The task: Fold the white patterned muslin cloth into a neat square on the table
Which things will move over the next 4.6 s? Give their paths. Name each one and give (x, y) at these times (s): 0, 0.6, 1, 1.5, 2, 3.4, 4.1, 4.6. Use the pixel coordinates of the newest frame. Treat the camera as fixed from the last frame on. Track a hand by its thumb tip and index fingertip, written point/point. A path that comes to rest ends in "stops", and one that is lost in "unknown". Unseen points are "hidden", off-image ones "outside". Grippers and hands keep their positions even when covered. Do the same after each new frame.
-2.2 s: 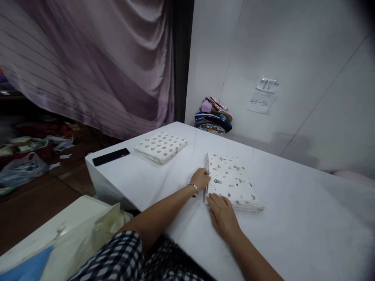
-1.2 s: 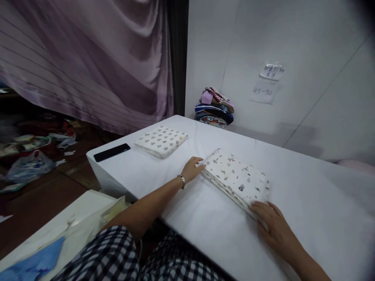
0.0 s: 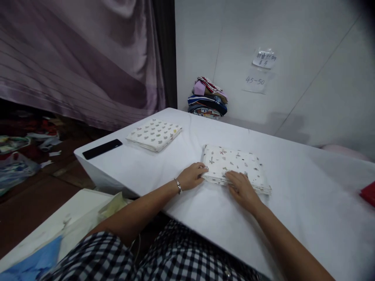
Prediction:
left hand: (202, 179)/(210, 172) (205, 178)/(201, 178) (204, 177)/(202, 181) (208, 172)/(201, 170) (207, 172)/(200, 168) (213, 174)/(212, 176) (212, 177)/(212, 177) (217, 177)/(215, 176)
right hand: (230, 185)/(224, 175) (211, 179)/(206, 170) (210, 177)/(207, 170) (209, 178)/(205, 172) (285, 191)/(279, 186) (270, 183)/(275, 189) (268, 185)/(273, 191) (268, 186)/(268, 189)

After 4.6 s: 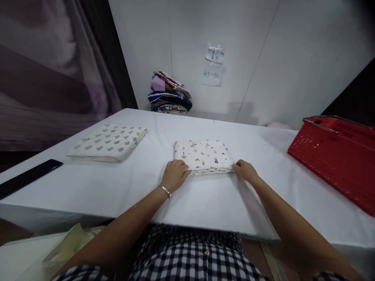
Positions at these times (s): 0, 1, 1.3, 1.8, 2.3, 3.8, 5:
left hand: (190, 170)/(189, 170) (198, 171)/(196, 174) (199, 171)/(197, 172) (197, 174)/(196, 173) (209, 179)/(208, 164) (197, 161)/(193, 153) (185, 143)/(182, 141)
right hand: (233, 166)/(234, 167) (220, 169)/(217, 169) (220, 171)/(216, 168) (221, 171)/(217, 168) (221, 171)/(217, 168) (210, 148)/(214, 142) unknown

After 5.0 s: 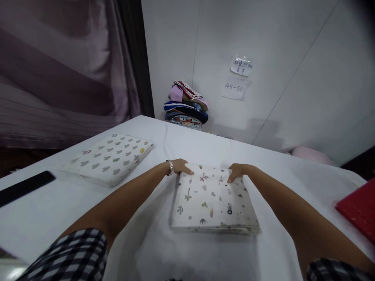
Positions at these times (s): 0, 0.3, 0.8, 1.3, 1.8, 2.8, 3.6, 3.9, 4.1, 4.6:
white muslin cloth with small colorful prints: (213, 197) (217, 177) (210, 206) (208, 205) (217, 206) stops
left hand: (193, 173)/(190, 166) (196, 156)/(192, 146) (171, 219)/(183, 218) (194, 213)/(194, 197) (199, 212)/(196, 192) (222, 219)/(220, 200) (224, 217)/(222, 198) (218, 202)/(216, 190) (207, 184)/(203, 172) (206, 183)/(202, 170)

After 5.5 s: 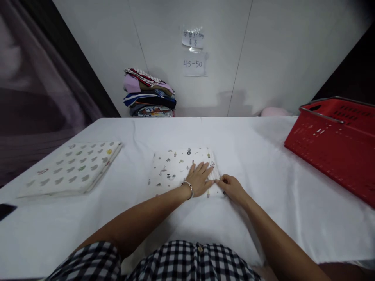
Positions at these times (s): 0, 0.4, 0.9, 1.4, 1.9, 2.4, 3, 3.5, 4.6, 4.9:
white muslin cloth with small colorful prints: (185, 173) (185, 173) (185, 173) (185, 173) (185, 173) (185, 173) (185, 173) (185, 173) (187, 158) (185, 160)
left hand: (215, 181)/(213, 168) (215, 180)/(213, 168) (212, 178)/(212, 168) (212, 179)/(213, 168) (208, 169)/(209, 160) (208, 170)/(211, 161) (207, 164)/(207, 157) (206, 160)/(204, 152) (176, 168)/(182, 161) (173, 182)/(182, 174)
right hand: (216, 180)/(222, 185) (218, 176)/(221, 182) (217, 173)/(219, 177) (215, 167)/(216, 171) (213, 161)/(214, 165) (213, 159)/(213, 162) (211, 155)/(211, 158) (211, 151)/(211, 154) (214, 162)/(213, 161) (207, 177)/(207, 175)

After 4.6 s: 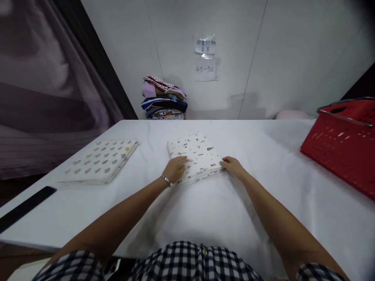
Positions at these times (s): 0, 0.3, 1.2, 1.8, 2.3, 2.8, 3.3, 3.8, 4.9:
left hand: (184, 167)/(190, 161) (180, 180)/(189, 173) (203, 171)/(204, 163) (207, 163)/(206, 156) (206, 162)/(207, 156) (207, 162)/(208, 156) (208, 163)/(209, 155) (210, 163)/(210, 155) (211, 165)/(214, 157)
right hand: (221, 163)/(220, 162) (213, 178)/(213, 176) (208, 172)/(213, 176) (210, 168)/(213, 172) (209, 167)/(211, 171) (209, 170)/(210, 174) (206, 177)/(209, 181) (212, 172)/(215, 176) (209, 143)/(211, 139)

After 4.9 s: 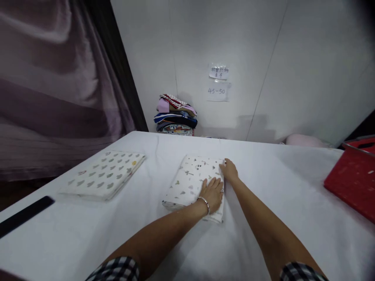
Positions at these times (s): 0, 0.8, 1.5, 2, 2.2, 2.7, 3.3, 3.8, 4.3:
left hand: (222, 192)/(225, 182) (176, 219)/(183, 207) (167, 207)/(171, 201) (175, 206)/(179, 201) (178, 206)/(181, 203) (177, 204)/(181, 205) (177, 203)/(180, 205) (177, 204)/(179, 204) (176, 208)/(181, 206)
right hand: (220, 165)/(222, 160) (204, 208)/(201, 203) (202, 219)/(200, 213) (193, 212)/(192, 210) (193, 211)/(191, 209) (194, 210)/(191, 210) (193, 212)/(192, 210) (196, 210)/(192, 208) (194, 215)/(190, 210)

